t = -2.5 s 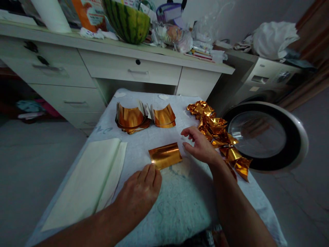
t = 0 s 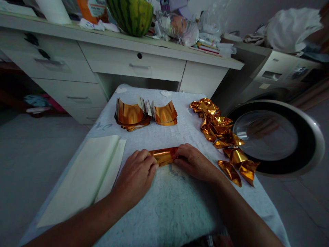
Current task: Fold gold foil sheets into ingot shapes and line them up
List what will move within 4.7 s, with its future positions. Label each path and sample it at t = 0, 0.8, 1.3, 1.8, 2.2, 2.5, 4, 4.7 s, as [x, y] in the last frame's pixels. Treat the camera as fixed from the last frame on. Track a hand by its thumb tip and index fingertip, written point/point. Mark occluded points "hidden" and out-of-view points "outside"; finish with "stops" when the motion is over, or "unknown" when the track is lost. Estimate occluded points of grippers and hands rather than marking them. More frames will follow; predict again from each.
left hand: [156, 163]/[156, 169] [152, 163]/[152, 168] [152, 162]/[150, 168] [152, 163]/[150, 169] [152, 163]/[150, 169] [150, 164]/[149, 170] [157, 171]/[165, 166] [155, 176]/[167, 167]
right hand: [175, 161]/[176, 163] [178, 159]/[179, 161] [179, 158]/[179, 161] [179, 158]/[180, 160] stops

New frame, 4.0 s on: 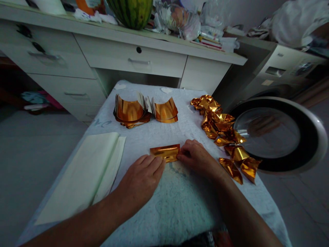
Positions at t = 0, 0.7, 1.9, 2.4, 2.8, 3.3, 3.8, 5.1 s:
left hand: [158, 168]/[165, 163] [155, 173]/[168, 164] [148, 177]/[157, 168] [146, 179]/[157, 166] [146, 179]/[157, 167] [146, 178]/[156, 168] [153, 169]/[161, 162] [158, 170]/[160, 161]
right hand: [179, 156]/[181, 158] [179, 156]/[182, 157] [165, 158]/[167, 155] [158, 160]/[165, 152] [168, 157]/[172, 141] [178, 156]/[182, 135] [190, 151]/[188, 129] [174, 151]/[167, 145]

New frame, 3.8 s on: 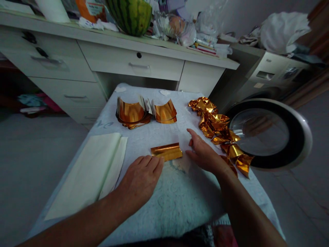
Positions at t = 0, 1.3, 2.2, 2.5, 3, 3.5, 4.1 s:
gold foil sheet: [167, 152] [164, 153] [166, 154] [165, 155] [166, 154] [164, 159] [163, 158]
left hand: [154, 167]/[162, 160] [159, 169]/[161, 159] [156, 162]/[157, 160] [155, 161]/[156, 145] [157, 156]/[157, 159] [157, 151]/[155, 148] [155, 148]/[155, 143]
right hand: [188, 150]/[187, 129] [174, 150]/[167, 144] [174, 157]/[172, 145] [175, 157]/[175, 153] [174, 153]/[177, 152] [173, 150]/[171, 148] [172, 150]/[171, 149]

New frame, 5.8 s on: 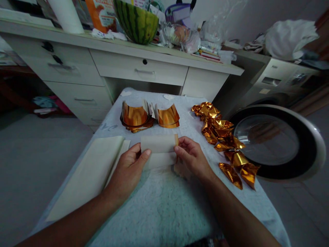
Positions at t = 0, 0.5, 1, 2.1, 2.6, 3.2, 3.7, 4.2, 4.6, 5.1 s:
gold foil sheet: [159, 151] [160, 158] [164, 157] [162, 155] [163, 154] [164, 156] [163, 156] [162, 152] stops
left hand: [153, 150]/[156, 143] [150, 155]/[144, 140] [165, 176]/[169, 162] [164, 169]/[164, 169] [156, 160]/[159, 153] [153, 159]/[156, 148] [154, 159]/[153, 142] [157, 158]/[155, 143] [161, 158]/[159, 155] [155, 156]/[151, 146]
right hand: [175, 147]/[177, 148] [172, 151]/[176, 146] [174, 153]/[174, 151] [176, 164]/[172, 167] [174, 158]/[175, 160] [174, 157]/[176, 152] [174, 158]/[176, 156] [174, 153]/[176, 151] [174, 153]/[178, 156] [173, 155]/[176, 158]

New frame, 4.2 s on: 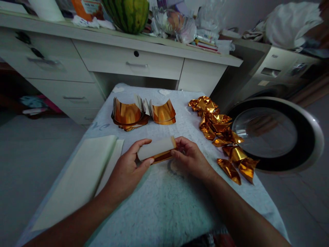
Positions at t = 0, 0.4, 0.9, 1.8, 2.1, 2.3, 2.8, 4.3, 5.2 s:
gold foil sheet: [157, 150] [157, 150] [156, 152] [156, 155] [158, 153] [158, 152] [159, 152] [160, 156] [161, 156]
left hand: [152, 157]/[150, 141] [156, 158]/[154, 154] [150, 155]/[146, 144] [148, 158]/[148, 143] [157, 167]/[167, 161] [157, 167]/[166, 161] [158, 170]/[166, 162] [156, 164]/[156, 164] [155, 163]/[155, 160]
right hand: [170, 152]/[172, 149] [170, 151]/[174, 155] [168, 153]/[173, 156] [170, 154]/[170, 156] [169, 154]/[169, 157] [168, 155]/[170, 157] [171, 156]/[169, 157] [167, 158]/[167, 159] [171, 155]/[170, 159]

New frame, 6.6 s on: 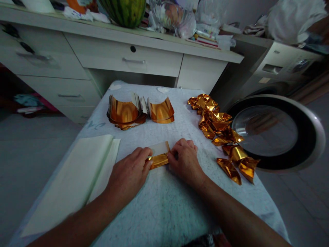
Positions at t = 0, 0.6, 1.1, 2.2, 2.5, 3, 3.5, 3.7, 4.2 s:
left hand: [149, 160]/[151, 159] [149, 161]/[152, 160] [151, 163]/[158, 160] [158, 165]/[162, 161] [156, 162]/[161, 160] [156, 165]/[164, 161] [154, 166]/[166, 160] stops
right hand: [169, 153]/[171, 158] [169, 152]/[172, 158] [170, 153]/[172, 159] [171, 151]/[170, 153] [171, 151]/[170, 152] [172, 151]/[170, 149] [171, 153]/[167, 150] [172, 153]/[167, 150] [170, 153]/[165, 145]

